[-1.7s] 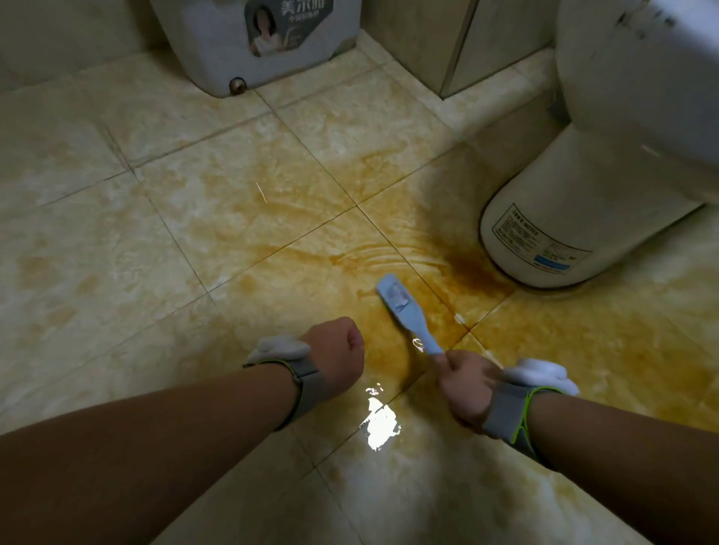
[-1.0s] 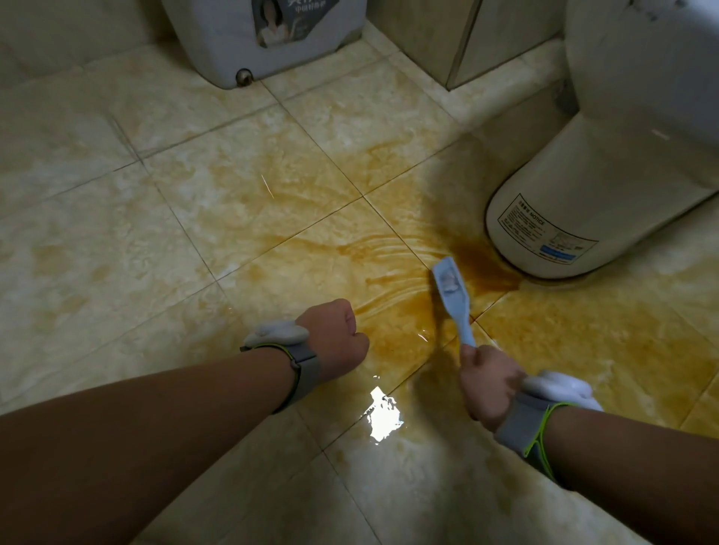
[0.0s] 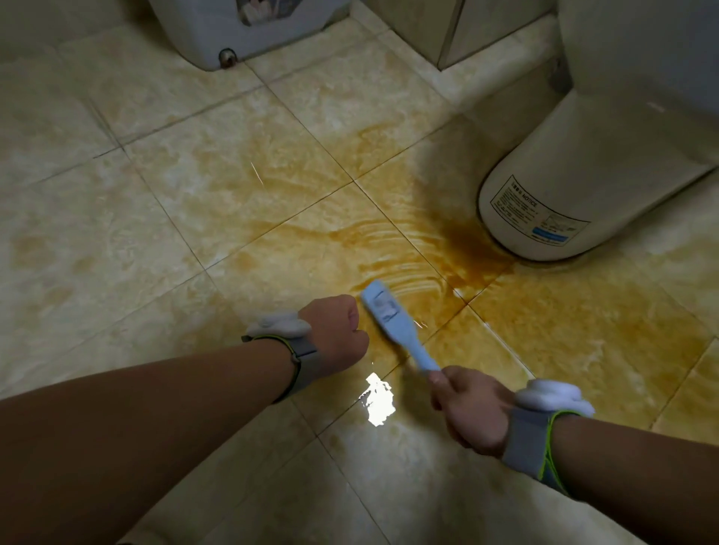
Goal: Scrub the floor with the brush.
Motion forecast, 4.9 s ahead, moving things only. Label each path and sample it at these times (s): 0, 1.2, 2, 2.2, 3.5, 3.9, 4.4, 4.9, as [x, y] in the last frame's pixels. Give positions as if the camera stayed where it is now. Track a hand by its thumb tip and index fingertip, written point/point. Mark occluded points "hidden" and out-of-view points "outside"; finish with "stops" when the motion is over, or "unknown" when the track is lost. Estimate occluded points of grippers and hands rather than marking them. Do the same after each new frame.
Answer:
light blue scrub brush: [402, 330] [480, 334] [375, 320] [493, 308] [424, 237] [460, 241] [450, 239] [516, 265]
left hand: [358, 326]/[349, 326] [350, 332]/[341, 331] [346, 331]/[337, 330] [346, 327]/[336, 327] [373, 264]/[370, 252] [413, 286]/[411, 272] [431, 273]/[433, 261] [438, 283]/[445, 273]
right hand: [432, 367]/[442, 400] [465, 373]/[460, 403] [416, 345]/[419, 364] [469, 332]/[466, 355] [433, 276]/[434, 288] [464, 276]/[460, 298] [457, 279]/[461, 300] [495, 295]/[484, 312]

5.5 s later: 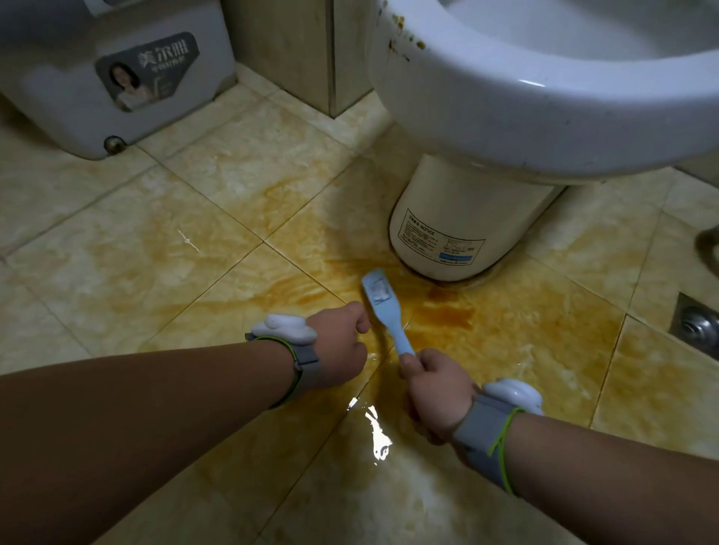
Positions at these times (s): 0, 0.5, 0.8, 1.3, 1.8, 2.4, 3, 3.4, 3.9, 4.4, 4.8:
light blue scrub brush: [390, 314] [355, 314] [407, 322] [365, 298] [328, 289] [281, 294] [314, 317] [259, 322] [278, 319] [324, 282] [409, 312]
left hand: [356, 337]/[364, 327] [334, 347]/[339, 338] [308, 358]/[312, 352] [278, 357]/[279, 354] [250, 364]/[251, 358] [217, 363]/[214, 356] [278, 358]/[279, 350] [265, 364]/[266, 358] [272, 359]/[273, 353] [286, 361]/[286, 356] [310, 360]/[311, 354]
right hand: [405, 352]/[405, 372] [381, 358]/[387, 379] [403, 358]/[399, 377] [368, 330]/[368, 349] [344, 318]/[350, 338] [284, 324]/[289, 338] [346, 346]/[352, 361] [299, 355]/[309, 367] [316, 351]/[323, 368] [350, 318]/[354, 336] [428, 349]/[430, 368]

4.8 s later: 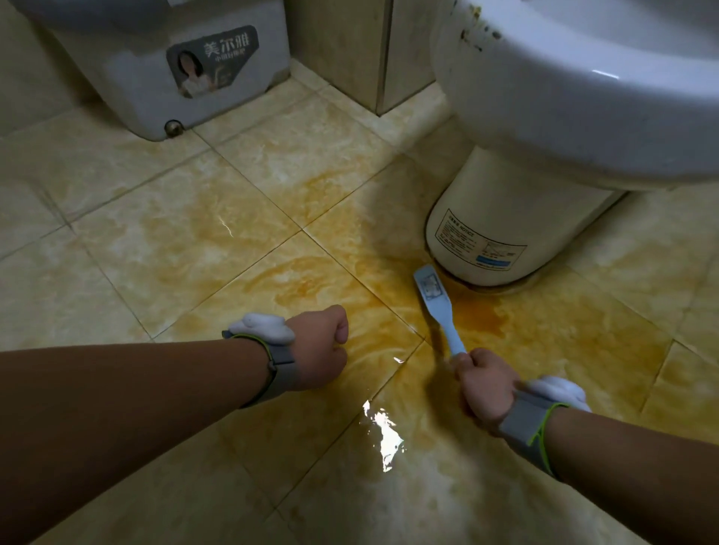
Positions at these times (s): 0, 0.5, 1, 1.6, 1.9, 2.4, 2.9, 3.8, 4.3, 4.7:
light blue scrub brush: [440, 310] [407, 320] [406, 331] [421, 350] [388, 412] [431, 401] [472, 389] [461, 336] [429, 311] [430, 306]
left hand: [338, 346]/[340, 340] [361, 358]/[363, 350] [345, 363]/[347, 358] [329, 383]/[327, 375] [338, 418]/[312, 420] [348, 434]/[326, 435] [350, 429]/[326, 428] [345, 412]/[325, 411] [351, 393]/[331, 395] [362, 384]/[339, 385]
right hand: [456, 349]/[457, 369] [438, 356]/[440, 372] [435, 370]/[435, 388] [440, 396]/[445, 422] [432, 458]/[449, 485] [463, 451]/[479, 483] [483, 437]/[495, 469] [471, 369]/[473, 386] [439, 341]/[441, 357] [456, 343]/[457, 361]

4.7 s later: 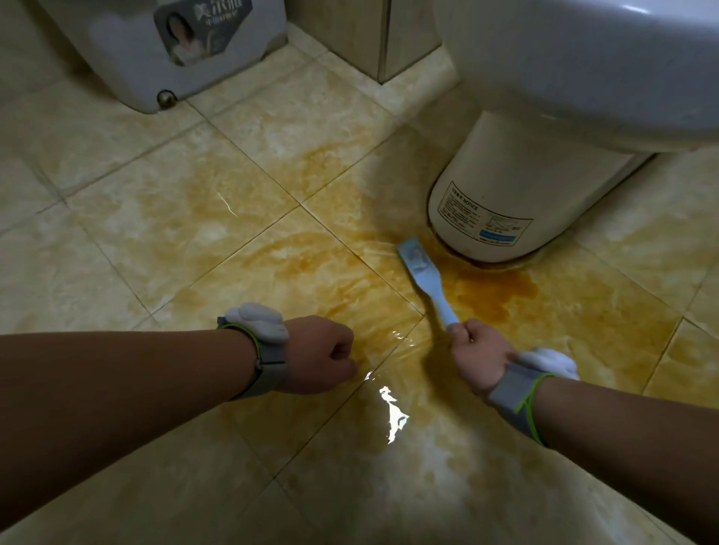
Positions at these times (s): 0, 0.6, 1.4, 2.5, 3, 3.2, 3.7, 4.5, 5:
light blue scrub brush: [429, 282] [449, 302] [482, 296] [466, 315] [444, 348] [519, 336] [510, 317] [412, 413] [472, 346]
left hand: [358, 359]/[335, 360] [443, 352]/[428, 347] [428, 365]/[419, 359] [450, 371]/[447, 361] [427, 373]/[425, 364] [417, 379]/[416, 373] [413, 378]/[413, 372] [388, 387]/[390, 382] [412, 390]/[416, 382]
right hand: [455, 319]/[456, 337] [484, 334]/[486, 350] [505, 330]/[505, 350] [501, 358]/[501, 378] [486, 384]/[496, 403] [534, 373]/[530, 389] [529, 348]/[527, 363] [451, 443]/[468, 475] [510, 393]/[512, 416]

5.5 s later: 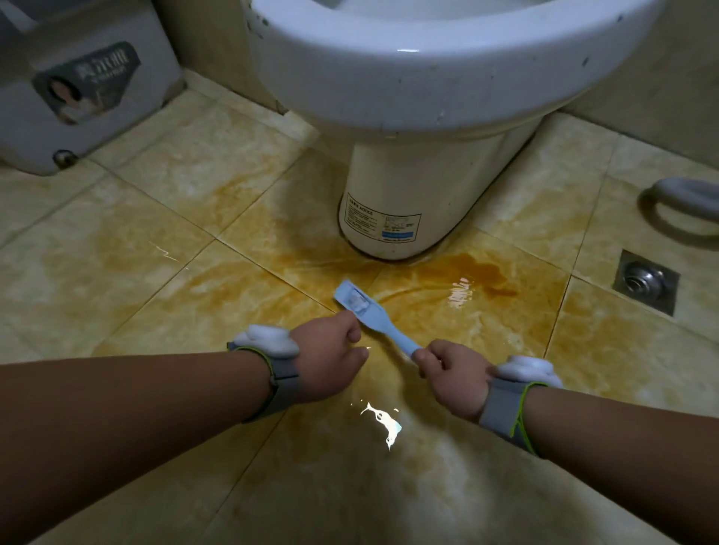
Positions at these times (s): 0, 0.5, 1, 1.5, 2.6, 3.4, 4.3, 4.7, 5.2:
light blue scrub brush: [376, 319] [453, 294] [445, 293] [447, 298] [504, 299] [610, 292] [532, 298] [594, 296] [534, 301]
left hand: [368, 342]/[357, 337] [415, 309]/[420, 293] [439, 316]/[442, 301] [444, 314]/[449, 298] [523, 298]/[513, 284] [518, 308]/[509, 291] [511, 318]/[511, 309] [508, 330]/[506, 320] [440, 353]/[435, 354]
right hand: [419, 344]/[426, 362] [476, 323]/[473, 342] [471, 323]/[471, 342] [470, 321]/[468, 341] [530, 314]/[527, 335] [624, 320]/[617, 332] [574, 333]/[572, 355] [621, 331]/[614, 350] [551, 331]/[550, 349]

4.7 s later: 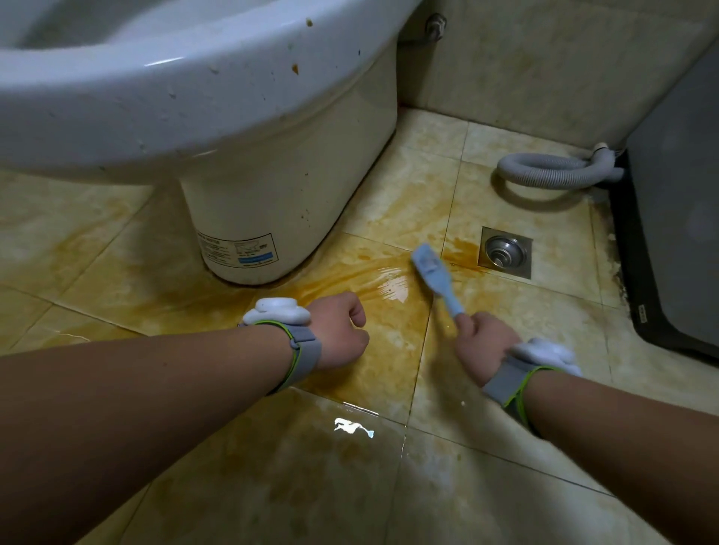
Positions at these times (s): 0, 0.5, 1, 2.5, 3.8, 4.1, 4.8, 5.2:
light blue scrub brush: [439, 281] [383, 299] [294, 315] [205, 328] [173, 414] [216, 405] [231, 433] [251, 374]
left hand: [364, 334]/[362, 324] [298, 376]/[296, 378] [221, 394]/[217, 412] [175, 377]/[182, 394] [157, 479]/[163, 519] [182, 463]/[188, 493] [207, 495]/[198, 520] [236, 419]/[225, 442]
right hand: [464, 309]/[467, 327] [399, 325]/[409, 342] [309, 340]/[321, 357] [252, 364]/[249, 392] [260, 411]/[258, 432] [261, 414]/[260, 435] [261, 416]/[263, 436] [289, 406]/[285, 424]

